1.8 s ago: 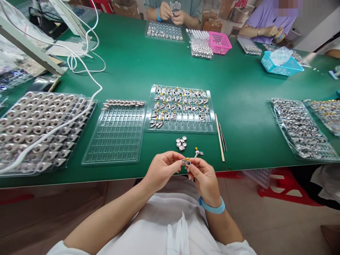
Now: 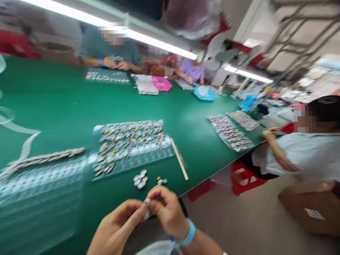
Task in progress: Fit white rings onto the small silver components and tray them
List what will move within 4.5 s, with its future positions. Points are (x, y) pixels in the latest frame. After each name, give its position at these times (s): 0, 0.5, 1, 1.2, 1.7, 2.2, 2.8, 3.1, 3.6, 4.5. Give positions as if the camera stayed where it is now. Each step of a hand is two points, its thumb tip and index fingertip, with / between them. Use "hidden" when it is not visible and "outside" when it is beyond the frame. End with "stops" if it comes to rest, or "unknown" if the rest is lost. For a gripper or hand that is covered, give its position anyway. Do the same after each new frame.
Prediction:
small silver component with yellow tab: (147, 205) (142, 200) (144, 202) (142, 199) (143, 199) (142, 200) (145, 199) (146, 200) (148, 199) (148, 200)
left hand: (148, 209)/(145, 216) (144, 203)/(144, 196) (145, 203)/(147, 195) (143, 203)/(143, 199) (145, 202)/(148, 197) (143, 201)/(147, 195) (147, 201)/(150, 195) (146, 198)/(150, 195) (149, 199)/(152, 194) (150, 202)/(151, 196)
right hand: (147, 205)/(147, 203) (146, 197)/(146, 196) (145, 199)/(149, 197) (147, 199)/(147, 198) (149, 199)/(147, 197) (150, 202)/(145, 199) (154, 202)/(147, 201) (156, 204)/(147, 204) (154, 203)/(150, 201) (154, 192)/(153, 196)

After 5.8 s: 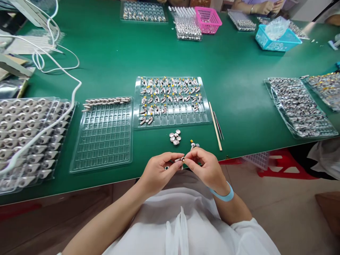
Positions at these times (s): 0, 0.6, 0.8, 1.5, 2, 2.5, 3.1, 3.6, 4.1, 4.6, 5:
left hand: (183, 162)/(185, 158) (184, 163)/(186, 159) (182, 162)/(186, 160) (179, 161)/(184, 159) (177, 160)/(181, 159) (181, 159)/(186, 154) (181, 157)/(185, 155) (180, 151)/(182, 148) (180, 156)/(185, 153) (181, 157)/(186, 154) (183, 158)/(187, 156)
right hand: (186, 160)/(186, 162) (188, 160)/(186, 162) (187, 161)/(184, 164) (183, 159)/(185, 163) (180, 158)/(183, 162) (185, 157)/(187, 161) (185, 157)/(187, 160) (181, 163)/(180, 159) (187, 160)/(186, 156) stops

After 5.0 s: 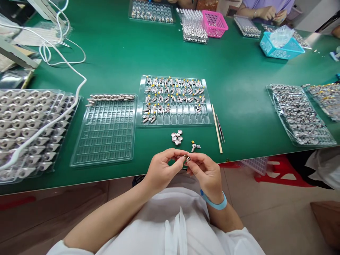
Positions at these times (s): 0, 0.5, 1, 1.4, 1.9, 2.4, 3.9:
left hand: (184, 158)/(188, 156) (186, 159)/(191, 158) (185, 162)/(192, 157) (184, 163)/(191, 158) (186, 164)/(191, 160) (186, 164)/(190, 161) (188, 164)/(186, 163)

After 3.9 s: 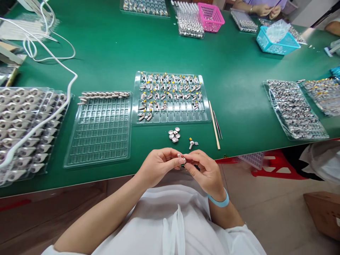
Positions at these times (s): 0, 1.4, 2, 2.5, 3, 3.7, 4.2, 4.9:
left hand: (186, 161)/(184, 160) (182, 158)/(182, 157) (180, 158)/(182, 156) (179, 160)/(183, 159) (179, 162)/(184, 163) (180, 164)/(185, 164) (182, 160)/(181, 158) (183, 163)/(184, 158)
right hand: (187, 165)/(183, 157) (185, 167)/(188, 158) (183, 165)/(183, 163) (186, 168)/(183, 167) (188, 167)/(184, 164) (186, 166)/(182, 164) (186, 165)/(180, 161) (186, 162)/(182, 158)

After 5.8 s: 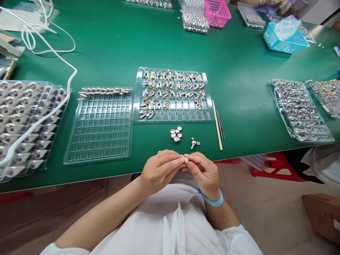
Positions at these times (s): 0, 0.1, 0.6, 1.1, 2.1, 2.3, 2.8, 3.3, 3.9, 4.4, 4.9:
small silver component with yellow tab: (186, 161) (186, 160) (186, 160) (186, 160) (183, 161) (182, 157) (112, 116) (82, 97) (86, 96) (87, 97) (83, 96)
left hand: (181, 165)/(190, 161) (181, 164)/(190, 161) (181, 164)/(189, 162) (180, 165)/(188, 163) (178, 170)/(186, 167) (180, 166)/(187, 164) (118, 121)/(122, 117) (89, 95)/(88, 95) (92, 99)/(88, 97) (92, 100)/(86, 104) (172, 151)/(174, 144)
right hand: (189, 164)/(185, 157) (190, 164)/(185, 157) (187, 164)/(184, 158) (186, 164)/(184, 161) (186, 168)/(182, 168) (186, 166)/(183, 164) (196, 159)/(191, 149) (193, 156)/(189, 149) (193, 157)/(187, 152) (191, 158)/(186, 152) (199, 146)/(197, 140)

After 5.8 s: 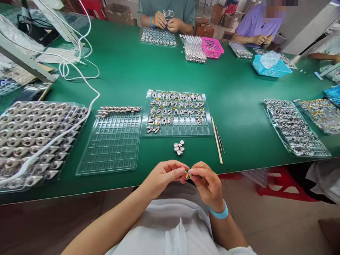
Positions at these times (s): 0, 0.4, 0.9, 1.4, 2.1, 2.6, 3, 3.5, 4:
small silver component with yellow tab: (189, 174) (189, 171) (186, 168) (184, 175) (180, 180) (186, 174) (189, 172) (189, 171) (184, 177)
small round silver disc: (176, 145) (176, 145) (176, 145) (176, 145) (176, 145) (176, 145) (176, 145) (180, 149) (182, 171)
small white ring: (163, 166) (163, 166) (163, 166) (163, 166) (163, 166) (168, 168) (168, 174) (168, 174) hidden
left hand: (186, 170)/(189, 170) (183, 174)/(185, 169) (182, 172)/(186, 168) (180, 174)/(182, 178) (177, 178)/(178, 185) (163, 164)/(166, 167) (175, 144)/(178, 143) (181, 152)/(183, 146) (184, 174)/(188, 166)
right hand: (194, 177)/(191, 173) (185, 182)/(186, 167) (190, 172)/(188, 174) (188, 175)/(189, 179) (184, 180)/(184, 182) (189, 172)/(189, 177) (192, 171)/(192, 175) (194, 174)/(192, 174) (189, 182)/(188, 182)

